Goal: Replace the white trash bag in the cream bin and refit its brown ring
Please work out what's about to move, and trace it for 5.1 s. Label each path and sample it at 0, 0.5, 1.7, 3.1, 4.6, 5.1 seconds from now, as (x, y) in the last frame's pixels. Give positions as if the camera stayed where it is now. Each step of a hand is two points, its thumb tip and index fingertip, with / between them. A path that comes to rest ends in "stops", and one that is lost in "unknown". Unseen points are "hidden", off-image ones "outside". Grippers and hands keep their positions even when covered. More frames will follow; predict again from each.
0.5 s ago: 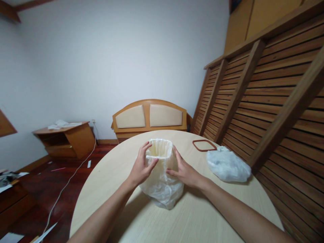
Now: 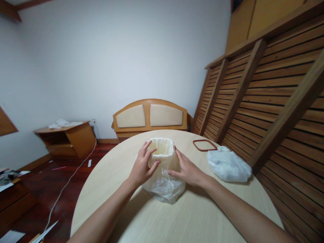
left hand: (158, 161)/(157, 149) (153, 157)/(156, 154) (160, 161)/(161, 155) (148, 154)/(145, 141) (151, 157)/(151, 145) (154, 161)/(160, 152)
right hand: (168, 173)/(172, 146) (171, 164)/(172, 144) (169, 171)/(169, 153) (177, 153)/(172, 145) (175, 160)/(175, 141) (173, 159)/(168, 144)

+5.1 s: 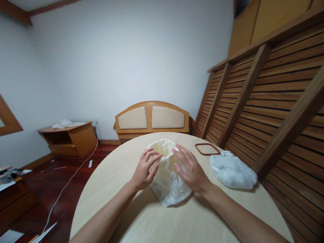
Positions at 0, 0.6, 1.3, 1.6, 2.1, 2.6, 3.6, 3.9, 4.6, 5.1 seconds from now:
cream bin: (165, 164) (164, 164) (165, 163) (166, 160) (165, 158) (164, 159) (161, 157) stops
translucent white trash bag: (169, 178) (168, 177) (170, 176) (172, 173) (172, 172) (171, 172) stops
brown ring: (208, 149) (208, 149) (208, 149) (208, 149) (206, 147) (199, 149) (159, 141) stops
left hand: (157, 165)/(163, 156) (154, 162)/(158, 151) (157, 167)/(162, 155) (156, 164)/(160, 152) (154, 159)/(156, 149) (149, 154)/(148, 145) (150, 155)/(149, 143) (150, 155)/(151, 149) (154, 156)/(154, 154) (155, 156)/(155, 154)
right hand: (177, 163)/(171, 148) (171, 166)/(167, 155) (173, 167)/(169, 153) (183, 152)/(180, 144) (196, 153)/(198, 150) (194, 151)/(193, 153) (172, 148)/(169, 149) (172, 145)/(170, 147) (163, 157)/(163, 141) (173, 128)/(168, 131)

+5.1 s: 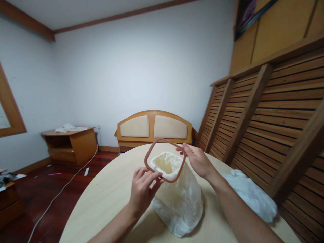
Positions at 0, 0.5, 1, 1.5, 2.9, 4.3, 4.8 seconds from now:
cream bin: (169, 178) (169, 180) (169, 181) (169, 181) (171, 183) (169, 188) (168, 189)
translucent white trash bag: (178, 198) (178, 201) (176, 202) (176, 202) (177, 209) (174, 211) (175, 212)
brown ring: (165, 160) (160, 157) (164, 159) (171, 162) (171, 166) (169, 171) (169, 172)
left hand: (162, 178)/(162, 175) (159, 175)/(158, 172) (162, 177)/(162, 173) (157, 175)/(160, 172) (162, 177)/(164, 178) (162, 186)/(164, 182) (161, 186)/(163, 182)
right hand: (181, 145)/(176, 148) (182, 162)/(183, 169) (176, 151)/(176, 157) (178, 149)/(183, 162) (176, 155)/(170, 153) (174, 163)/(169, 156) (173, 162)/(168, 158)

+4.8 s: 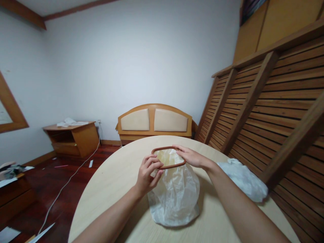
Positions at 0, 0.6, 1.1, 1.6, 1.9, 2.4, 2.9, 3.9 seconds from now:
translucent white trash bag: (174, 191) (174, 192) (175, 195) (176, 195) (175, 194) (175, 187) (171, 178) (172, 176)
left hand: (162, 170)/(164, 166) (161, 158)/(163, 149) (159, 159)/(164, 157) (166, 174)/(163, 163) (165, 175)/(162, 159) (164, 172)/(161, 156) (162, 170)/(164, 157) (161, 168)/(165, 158)
right hand: (173, 150)/(168, 146) (163, 157)/(165, 147) (167, 157)/(165, 148) (183, 163)/(181, 149) (177, 173)/(184, 149) (179, 170)/(182, 150) (179, 170)/(184, 149) (191, 180)/(185, 166)

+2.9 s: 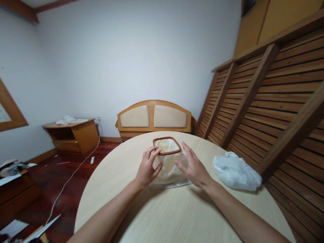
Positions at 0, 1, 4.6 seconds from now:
right hand: (177, 161)/(181, 142) (188, 171)/(183, 158) (177, 176)/(187, 147)

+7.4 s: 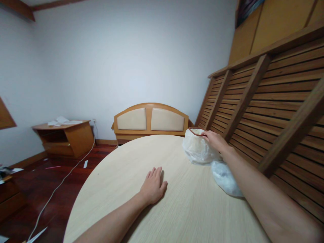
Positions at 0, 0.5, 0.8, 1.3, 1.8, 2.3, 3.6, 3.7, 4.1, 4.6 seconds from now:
cream bin: (197, 142) (200, 145) (201, 147) (204, 148) (204, 148) (204, 148) (164, 168) stops
translucent white trash bag: (199, 148) (202, 151) (203, 152) (208, 153) (208, 153) (208, 153) (172, 181) (172, 184) (174, 184) (164, 177)
brown ring: (198, 132) (201, 134) (203, 136) (205, 137) (205, 137) (205, 137) (163, 151) (160, 153) (165, 157) (170, 161)
left hand: (166, 182)/(162, 169) (167, 183)/(166, 174) (167, 185)/(166, 176) (169, 184)/(169, 174) stops

